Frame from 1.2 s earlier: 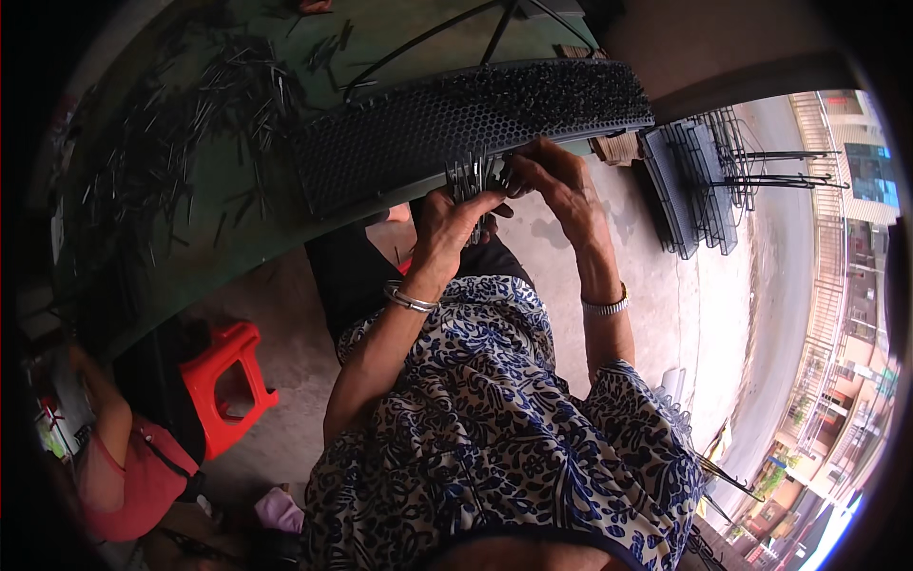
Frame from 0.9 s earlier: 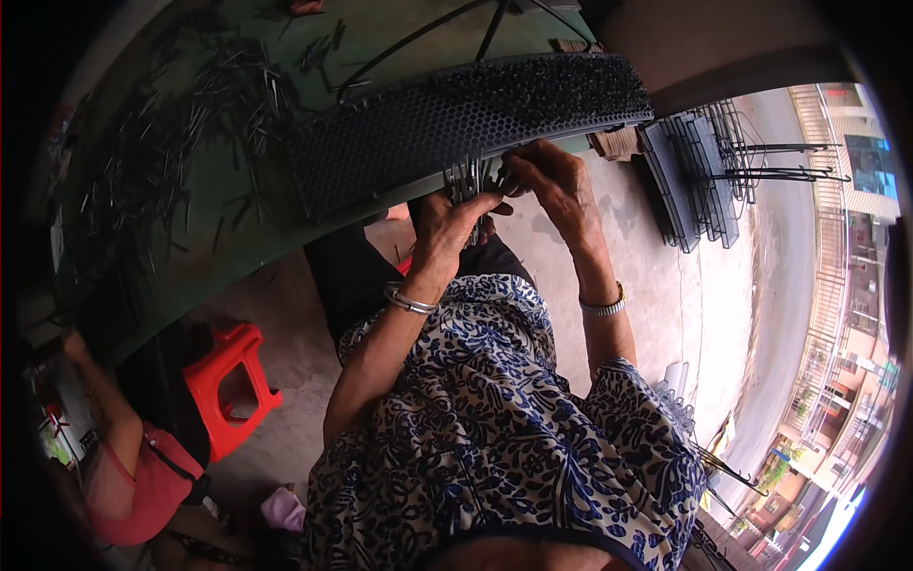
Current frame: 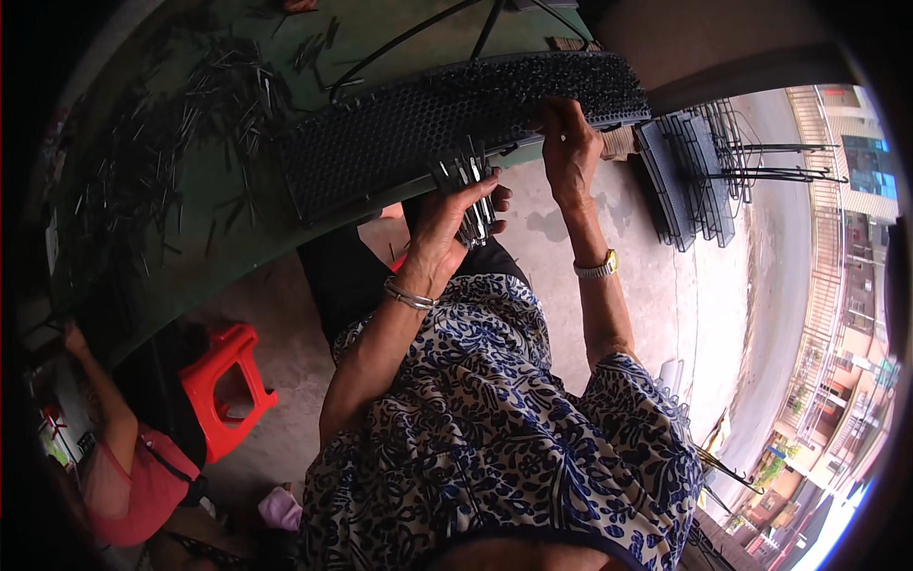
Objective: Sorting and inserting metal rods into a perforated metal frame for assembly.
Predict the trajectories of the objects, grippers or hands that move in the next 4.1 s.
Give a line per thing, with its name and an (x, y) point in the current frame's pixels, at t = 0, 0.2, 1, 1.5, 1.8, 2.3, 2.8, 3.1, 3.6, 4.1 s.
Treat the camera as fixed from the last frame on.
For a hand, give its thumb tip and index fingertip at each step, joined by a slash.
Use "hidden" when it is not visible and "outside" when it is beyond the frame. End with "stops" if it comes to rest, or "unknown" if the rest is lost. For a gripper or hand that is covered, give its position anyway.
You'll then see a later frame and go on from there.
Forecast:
thin dark metal rod: hidden hidden (489, 179) (515, 164) (548, 124) (540, 117) (535, 117) (532, 115) (530, 111) (523, 117)
right hand: (547, 110)/(546, 104) (548, 111)/(546, 102) (503, 180)/(498, 177) (543, 144)/(542, 142) (553, 115)/(559, 112) (546, 111)/(548, 106) (541, 111)/(541, 107) (537, 108)/(537, 103) (531, 113)/(530, 105) (527, 121)/(527, 115)

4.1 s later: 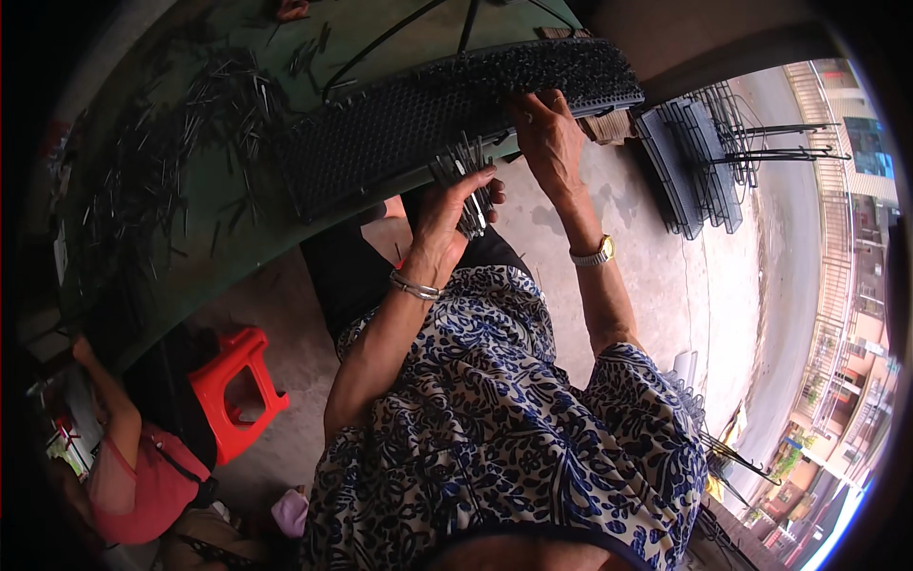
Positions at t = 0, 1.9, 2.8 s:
right hand: (518, 109)/(518, 103) (538, 123)/(539, 125) (507, 155)/(504, 154)

